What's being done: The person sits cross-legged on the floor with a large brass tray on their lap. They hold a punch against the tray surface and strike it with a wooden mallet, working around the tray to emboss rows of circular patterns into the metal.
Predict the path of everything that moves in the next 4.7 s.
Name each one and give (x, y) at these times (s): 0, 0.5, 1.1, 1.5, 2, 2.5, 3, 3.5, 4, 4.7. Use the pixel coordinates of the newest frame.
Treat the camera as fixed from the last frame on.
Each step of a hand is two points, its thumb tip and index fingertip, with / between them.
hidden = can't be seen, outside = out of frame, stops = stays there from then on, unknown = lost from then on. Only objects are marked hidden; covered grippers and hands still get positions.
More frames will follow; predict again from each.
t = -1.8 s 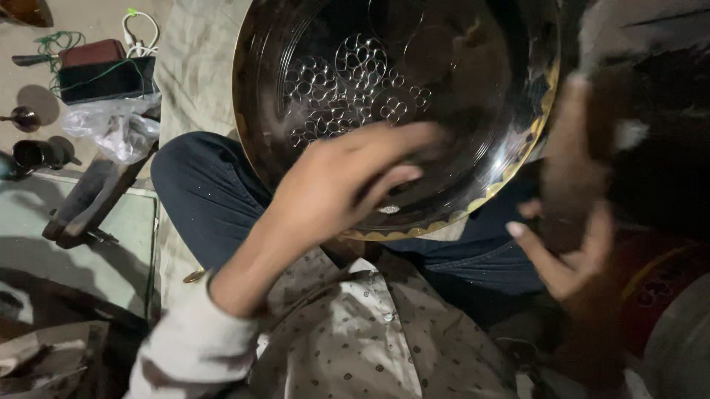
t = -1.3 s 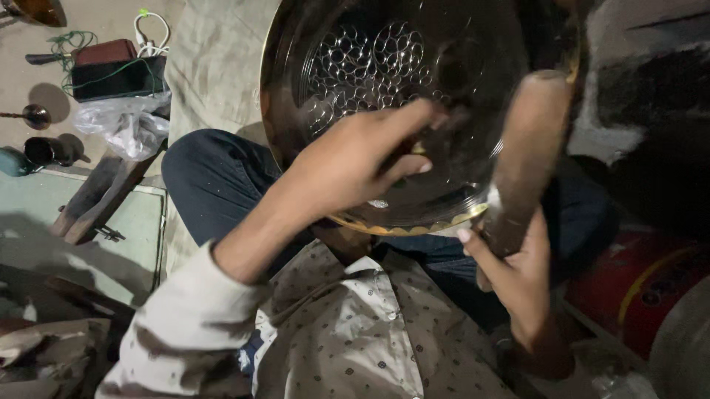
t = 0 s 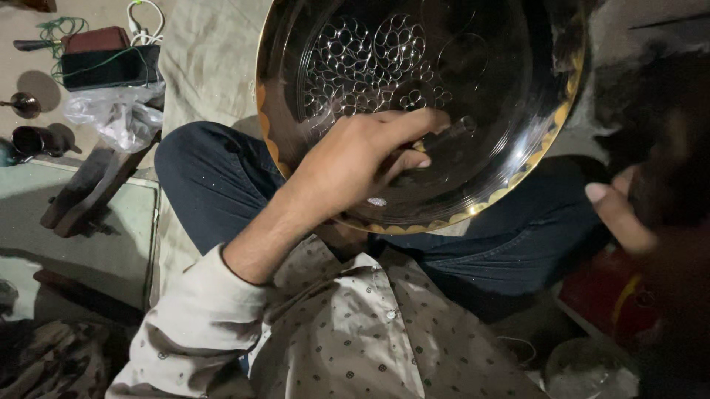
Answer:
metal punch: (442, 135) (388, 136) (369, 145) (377, 139) (421, 144) (454, 134) (469, 164) (439, 127) (394, 141) (378, 136)
wooden mallet: (663, 155) (538, 118) (633, 63) (501, 69) (545, 126) (596, 189) (566, 210) (663, 154) (524, 112) (504, 69)
left hand: (428, 162)/(443, 118) (410, 153)/(393, 116) (398, 156)/(360, 136) (404, 157)/(376, 128) (421, 160)/(428, 115) (445, 161)/(470, 115) (446, 173)/(491, 147) (434, 155)/(443, 110) (409, 155)/(390, 129) (408, 151)/(382, 127)
right hand: (595, 198)/(622, 197) (608, 154)/(611, 125) (585, 107)/(590, 80) (590, 122)/(601, 91) (605, 167)/(623, 133) (549, 251)/(578, 224) (524, 245)/(546, 238) (584, 212)/(614, 183) (591, 168)/(620, 136) (593, 162)/(624, 126)

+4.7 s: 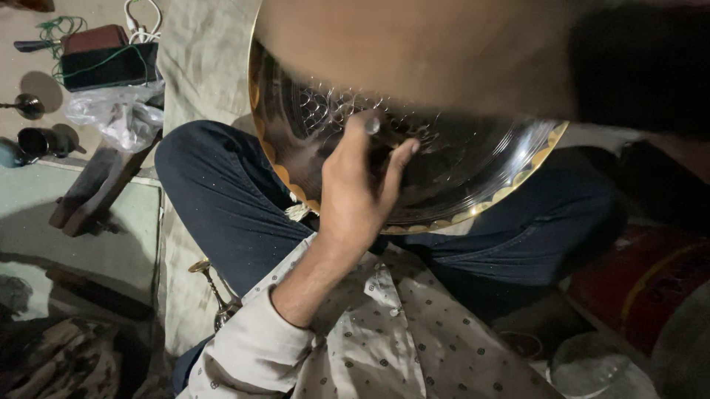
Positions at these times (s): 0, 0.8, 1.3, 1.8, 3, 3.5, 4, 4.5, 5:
metal punch: (380, 131) (443, 136) (471, 142) (450, 118) (370, 131) (381, 141) (457, 120) (477, 138) (480, 170)
wooden mallet: (510, 58) (567, 161) (624, 189) (669, 159) (479, 59) (524, 103) (618, 184) (626, 244) (621, 246)
left hand: (411, 145)/(384, 121) (431, 152)/(464, 111) (447, 156)/(488, 126) (431, 144)/(453, 99) (403, 142)/(375, 122) (413, 138)/(393, 121) (454, 147)/(469, 102) (451, 160)/(492, 125) (446, 169)/(499, 161)
right hand: (603, 153)/(636, 115) (586, 222)/(622, 182) (538, 236)/(579, 220) (575, 193)/(613, 151) (585, 117)/(604, 88) (604, 102)/(610, 95) (552, 265)/(578, 246) (523, 261)/(557, 246) (507, 275)/(538, 266)

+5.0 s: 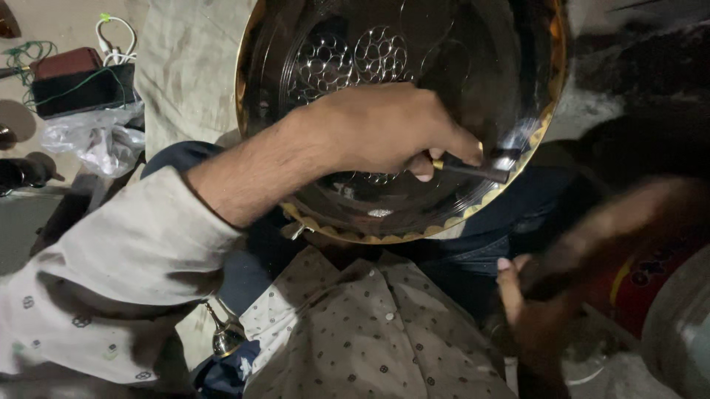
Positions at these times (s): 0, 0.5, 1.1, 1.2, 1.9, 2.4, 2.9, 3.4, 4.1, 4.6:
metal punch: (466, 170) (471, 161) (469, 162) (465, 154) (429, 124) (450, 119) (443, 118) (435, 114) (372, 99) (365, 110)
wooden mallet: (605, 233) (569, 236) (608, 228) (563, 200) (558, 118) (617, 184) (644, 125) (641, 74) (530, 93) (501, 37)
left hand: (433, 171)/(484, 161) (438, 171)/(493, 151) (434, 163)/(482, 148) (433, 159)/(477, 136) (425, 152)/(436, 108) (434, 153)/(457, 110) (431, 149)/(453, 98) (421, 148)/(433, 97) (400, 122)/(361, 72) (394, 124)/(356, 94)
right hand: (499, 268)/(527, 257) (485, 269)/(510, 263) (498, 256)/(531, 238) (508, 244)/(529, 235) (597, 213)/(605, 181) (542, 239)/(586, 197) (566, 172)/(608, 124) (580, 156)/(604, 111) (572, 158)/(583, 124) (578, 124)/(594, 96)

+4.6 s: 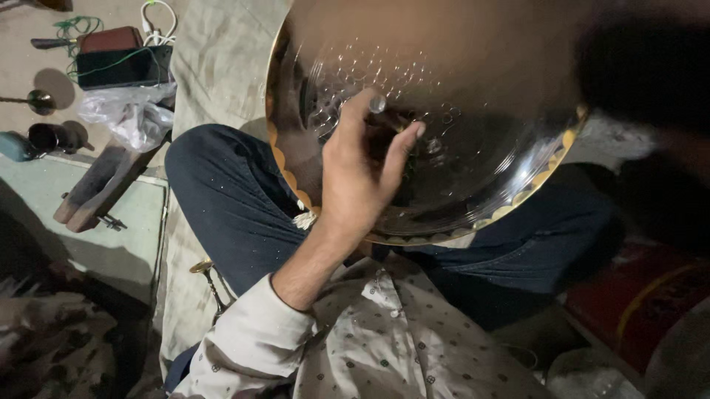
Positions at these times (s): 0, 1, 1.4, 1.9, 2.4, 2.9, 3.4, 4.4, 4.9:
round dark brass tray with gold scalloped rim: (430, 100) (430, 100) (430, 100) (430, 100) (430, 100) (430, 100) (430, 100) (432, 87) (438, 85)
metal punch: (387, 113) (486, 154) (490, 163) (482, 134) (432, 105) (380, 121) (376, 121) (447, 86) (470, 112)
wooden mallet: (532, 55) (598, 205) (619, 256) (580, 164) (622, 54) (529, 67) (505, 62) (580, 162) (634, 197)
left hand: (415, 130)/(381, 96) (453, 164)/(507, 133) (457, 167)/(512, 152) (460, 146)/(498, 111) (435, 133)/(424, 93) (414, 130)/(386, 103) (409, 132)/(383, 118) (448, 132)/(452, 63) (467, 152)/(484, 94)
right hand: (602, 150)/(622, 123) (521, 266)/(552, 260) (511, 259)/(542, 249) (564, 229)/(603, 213) (610, 168)/(632, 157) (585, 172)/(611, 149) (574, 181)/(601, 144) (515, 229)/(565, 209) (584, 193)/(674, 169)

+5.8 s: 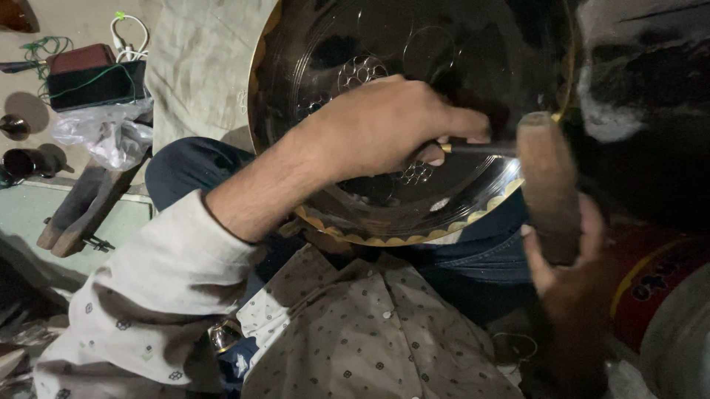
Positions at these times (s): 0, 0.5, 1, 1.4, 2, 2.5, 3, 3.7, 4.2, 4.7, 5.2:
metal punch: (477, 149) (461, 124) (464, 127) (475, 142) (472, 181) (470, 153) (436, 120) (392, 123) (444, 127) (453, 131) (475, 173)
wooden mallet: (550, 188) (640, 166) (619, 183) (620, 246) (589, 249) (597, 221) (554, 144) (539, 92) (585, 138) (637, 163) (573, 219)
left hand: (452, 155)/(493, 129) (439, 147)/(461, 113) (446, 153)/(468, 115) (452, 160)/(485, 124) (451, 161)/(485, 164) (442, 161)/(482, 136) (432, 152)/(446, 104) (408, 144)/(391, 106) (436, 158)/(448, 115) (442, 159)/(462, 119) (445, 170)/(494, 154)
right hand: (528, 239)/(591, 206) (581, 216)/(603, 211) (551, 259)/(589, 229) (536, 257)/(580, 232) (492, 270)/(515, 268) (520, 252)/(573, 225) (573, 219)/(605, 181) (587, 183)/(614, 136) (576, 221)/(613, 165) (573, 226)/(613, 181) (518, 262)/(558, 238)

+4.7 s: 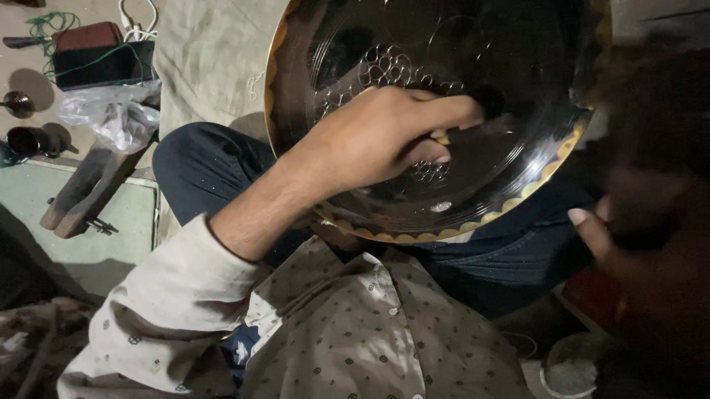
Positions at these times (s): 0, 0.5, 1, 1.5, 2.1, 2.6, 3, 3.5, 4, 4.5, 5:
round dark brass tray with gold scalloped rim: (437, 80) (437, 80) (437, 80) (437, 80) (437, 80) (437, 80) (437, 80) (437, 80) (432, 85) (449, 94) (431, 95)
metal punch: (466, 126) (485, 171) (473, 142) (425, 117) (427, 116) (440, 123) (472, 161) (468, 176) (307, 169) (283, 97) (213, 86)
wooden mallet: (649, 166) (580, 220) (566, 182) (663, 83) (556, 97) (562, 127) (577, 209) (526, 237) (608, 93) (584, 130) (550, 153)
left hand: (453, 155)/(476, 114) (454, 166)/(505, 152) (451, 154)/(478, 122) (429, 148)/(427, 103) (430, 147)/(417, 99) (443, 154)/(456, 104) (447, 167)/(492, 140) (443, 159)/(486, 161) (342, 170)/(318, 145) (317, 109)/(282, 83) (273, 81)/(223, 65)
right hand: (579, 227)/(623, 184) (521, 261)/(563, 239) (555, 237)/(580, 227) (583, 173)/(619, 137) (584, 178)/(621, 134) (584, 198)/(620, 150) (551, 249)/(589, 227) (497, 269)/(549, 246) (525, 170)/(591, 133) (512, 195)/(581, 161) (483, 198)/(545, 166)

